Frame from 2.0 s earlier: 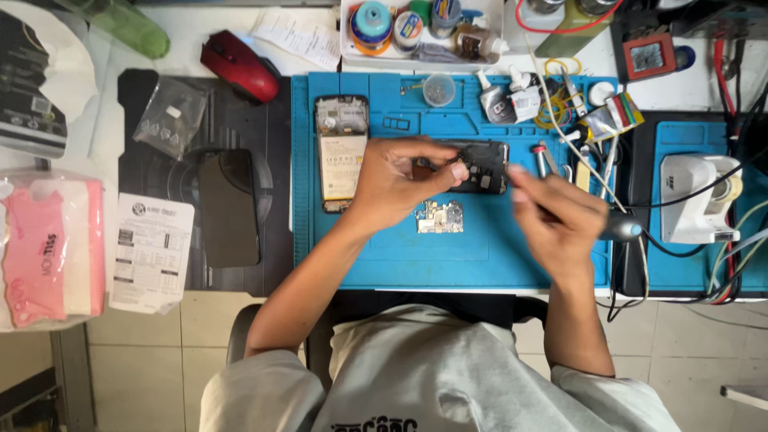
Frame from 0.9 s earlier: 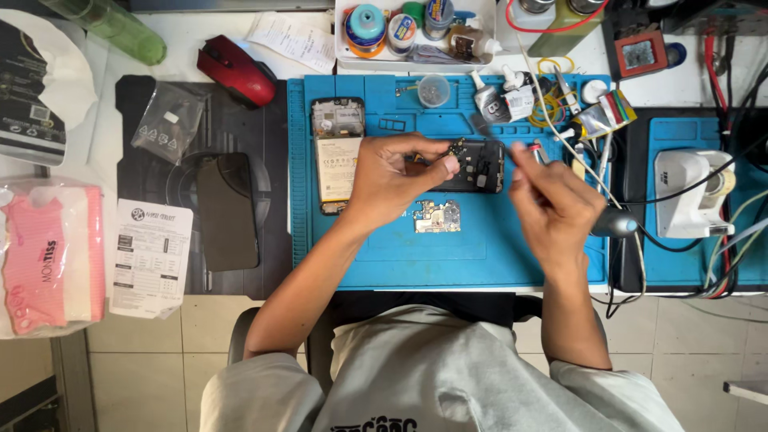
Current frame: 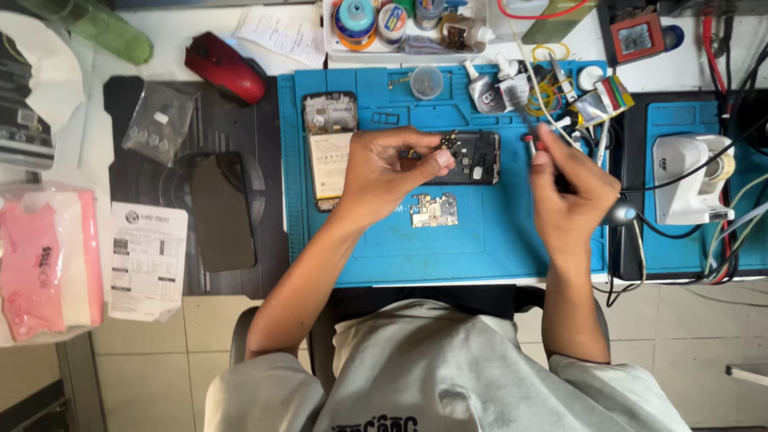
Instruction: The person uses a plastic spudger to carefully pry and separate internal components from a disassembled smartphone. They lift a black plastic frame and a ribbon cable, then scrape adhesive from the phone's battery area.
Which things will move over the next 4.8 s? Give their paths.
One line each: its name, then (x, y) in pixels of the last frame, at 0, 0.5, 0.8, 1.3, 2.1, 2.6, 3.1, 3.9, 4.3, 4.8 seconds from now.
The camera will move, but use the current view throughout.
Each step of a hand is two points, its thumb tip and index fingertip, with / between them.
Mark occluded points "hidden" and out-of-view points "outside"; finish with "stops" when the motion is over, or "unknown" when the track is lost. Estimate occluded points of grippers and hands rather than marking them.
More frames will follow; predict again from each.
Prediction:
black brush with red-accented handle: (544, 151) (511, 150) (514, 158) (514, 160) (523, 151) (518, 151) (521, 149) (527, 170) (489, 198) (460, 218)
small black circuit board: (448, 143) (475, 159) (477, 165) (487, 165) stops
small black plastic speaker module: hidden hidden hidden hidden hidden hidden hidden (447, 157) (444, 163) (441, 173)
left hand: (444, 158)/(445, 142) (470, 178)/(472, 128) (475, 185)/(479, 133) (443, 244)/(450, 191) (440, 184)/(447, 160) (450, 161)/(454, 157) (450, 170)/(447, 162) (454, 169)/(449, 153) (446, 178)/(445, 155) (439, 187)/(430, 172)
right hand: (541, 156)/(549, 132) (488, 164)/(491, 161) (490, 166)/(492, 165) (503, 167)/(508, 172) (506, 161)/(515, 156) (502, 161)/(510, 156) (504, 160)/(511, 155) (503, 177)/(508, 169) (488, 210)/(477, 182) (459, 227)/(451, 205)

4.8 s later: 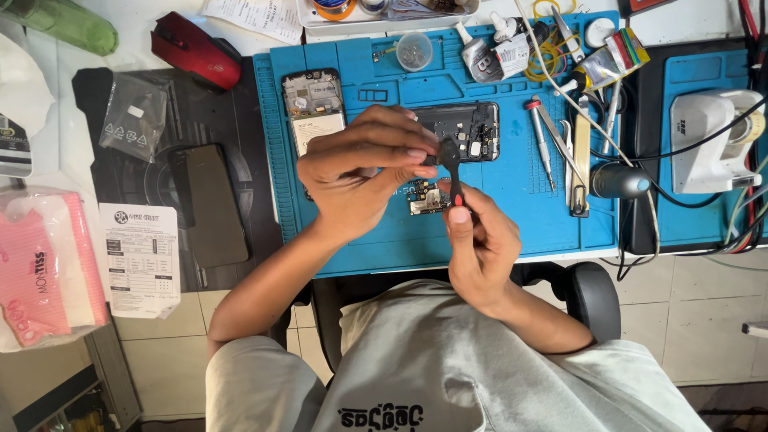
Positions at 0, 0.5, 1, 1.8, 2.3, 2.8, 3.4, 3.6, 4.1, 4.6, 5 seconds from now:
black brush with red-accented handle: (458, 202) (450, 212) (455, 205) (483, 209) (464, 209) (458, 217) (469, 202) (464, 205) (628, 118) (602, 125) (586, 129)
small black plastic speaker module: (428, 161) (429, 162) (439, 167) (441, 163) (448, 171) (446, 176) (448, 170) (445, 171) (402, 127) (413, 129) hidden
left hand: (428, 176)/(416, 160) (430, 172)/(418, 162) (439, 173)/(430, 163) (438, 175)/(429, 163) (446, 176)/(440, 169) (447, 181)/(439, 169) (443, 181)/(435, 170) (446, 181)/(438, 170) (429, 132)/(425, 117) (426, 139)/(429, 118) (452, 150)/(456, 147)
right hand: (458, 212)/(449, 187) (448, 214)/(442, 189) (454, 215)/(446, 187) (476, 218)/(466, 196) (459, 213)/(455, 190) (456, 214)/(451, 194) (463, 211)/(456, 192) (463, 209)/(462, 187) (623, 133)/(604, 117) (595, 137)/(582, 124) (580, 141)/(567, 131)

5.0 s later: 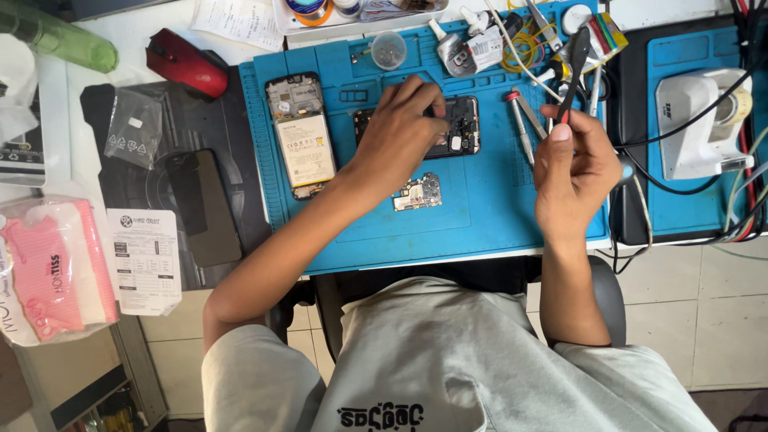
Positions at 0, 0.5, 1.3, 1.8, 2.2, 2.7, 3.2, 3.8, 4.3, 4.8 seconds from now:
black brush with red-accented handle: (565, 113) (556, 121) (458, 165) (459, 169) (456, 179) (461, 172) (463, 170) (491, 115) (480, 116) (476, 114)
tiny camera module: hidden hidden (411, 120) (416, 133) (419, 133) (423, 137) (428, 140) (452, 131) stops
left hand: (437, 142)/(441, 138) (446, 131)/(444, 126) (414, 132)/(402, 101) (421, 147)/(407, 119) (417, 142)/(405, 121) (424, 146)/(413, 126) (425, 151)/(418, 132) (447, 151)/(443, 132) (448, 149)/(444, 132) (439, 147)/(443, 138)
right hand: (559, 125)/(548, 116) (551, 132)/(539, 120) (454, 169)/(451, 154) (455, 171)/(454, 154) (453, 177)/(452, 162) (457, 176)/(454, 162) (457, 175)/(455, 161) (467, 130)/(469, 120) (464, 132)/(461, 137) (466, 128)/(459, 137)

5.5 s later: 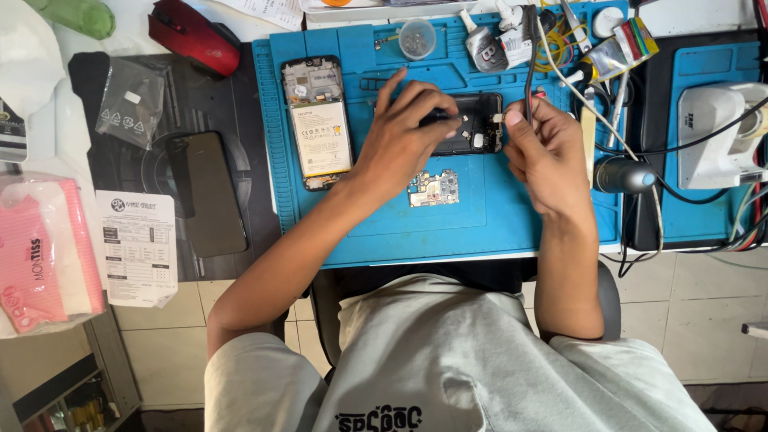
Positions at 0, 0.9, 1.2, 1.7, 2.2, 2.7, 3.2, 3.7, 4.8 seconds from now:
black brush with red-accented handle: (529, 101) (496, 112) (469, 147) (467, 157) (463, 161) (457, 161) (456, 156) (451, 162) (527, 111)
tiny camera module: (461, 120) (466, 131) (436, 103) (431, 108) (427, 107) (418, 107) (413, 112) (412, 117) (427, 122)
left hand: (445, 138)/(459, 127) (463, 144)/(462, 125) (436, 110)/(429, 93) (436, 119)/(431, 96) (427, 116)/(424, 93) (421, 117)/(414, 93) (414, 119)/(410, 98) (417, 122)/(413, 99) (427, 131)/(432, 117)
right hand: (510, 113)/(509, 127) (481, 126)/(475, 133) (470, 158)/(462, 131) (467, 162)/(467, 132) (465, 167)/(463, 139) (459, 167)/(455, 140) (458, 162)/(454, 135) (454, 164)/(451, 139) (527, 122)/(518, 92)

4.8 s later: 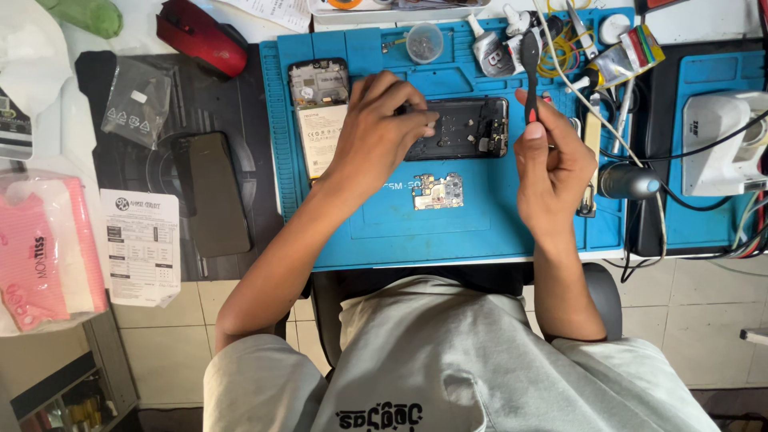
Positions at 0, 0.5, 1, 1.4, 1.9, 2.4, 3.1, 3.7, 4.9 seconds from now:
black brush with red-accented handle: (533, 114) (568, 122) (573, 131) (554, 134) (510, 171) (507, 174) (501, 175) (510, 173) (509, 177)
tiny camera module with flex connector: hidden hidden hidden (476, 120) (462, 150) (452, 160) (450, 165) (462, 164) (457, 161)
left hand: (431, 132)/(437, 119) (424, 132)/(433, 115) (461, 131)/(459, 124) (472, 129)/(471, 119) (452, 149)/(461, 147) (448, 160)/(454, 155) (451, 172)/(458, 166) (456, 167)/(458, 175) (452, 162)/(461, 160)
right hand: (532, 125)/(524, 95) (568, 129)/(557, 104) (574, 141)/(564, 115) (556, 145)/(546, 119) (509, 172)/(502, 147) (503, 170)/(498, 146) (500, 171)/(493, 153) (505, 173)/(500, 152) (507, 177)/(500, 157)

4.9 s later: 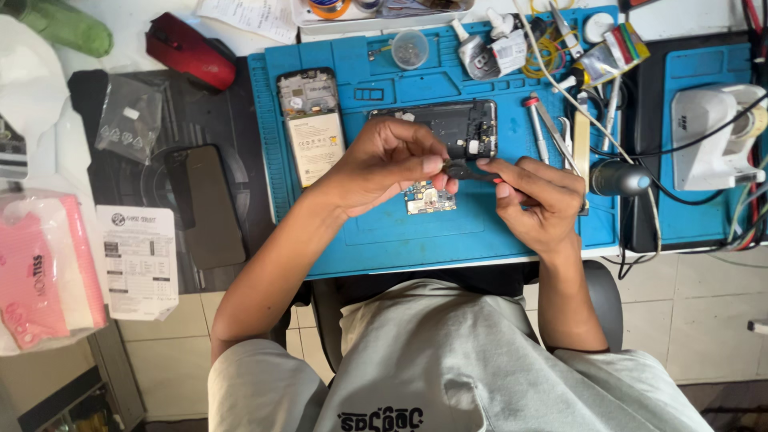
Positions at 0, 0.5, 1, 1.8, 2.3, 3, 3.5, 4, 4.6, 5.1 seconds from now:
black brush with red-accented handle: (498, 179) (511, 154) (530, 140) (528, 138) (485, 168) (479, 174) stops
tiny camera module with flex connector: (444, 166) (412, 134) (420, 110) hidden hidden hidden hidden hidden hidden hidden
tiny dark phone component: hidden hidden hidden hidden (445, 127) (432, 151) (434, 153) (433, 147) (435, 144) (438, 144)
left hand: (438, 167)/(448, 164) (406, 135)/(411, 130) (420, 112)/(418, 108) (457, 151)/(452, 148) (445, 134)/(450, 117) (429, 158)/(433, 145) (428, 162)/(429, 147) (426, 155)/(426, 145) stops
right hand: (496, 179)/(488, 159) (512, 157)/(508, 136) (527, 142)/(529, 125) (528, 141)/(528, 124) (487, 171)/(482, 152) (474, 173)/(469, 155) (468, 172)/(466, 154) (466, 170)/(465, 152) (464, 168)/(463, 150) (470, 170)/(470, 152)

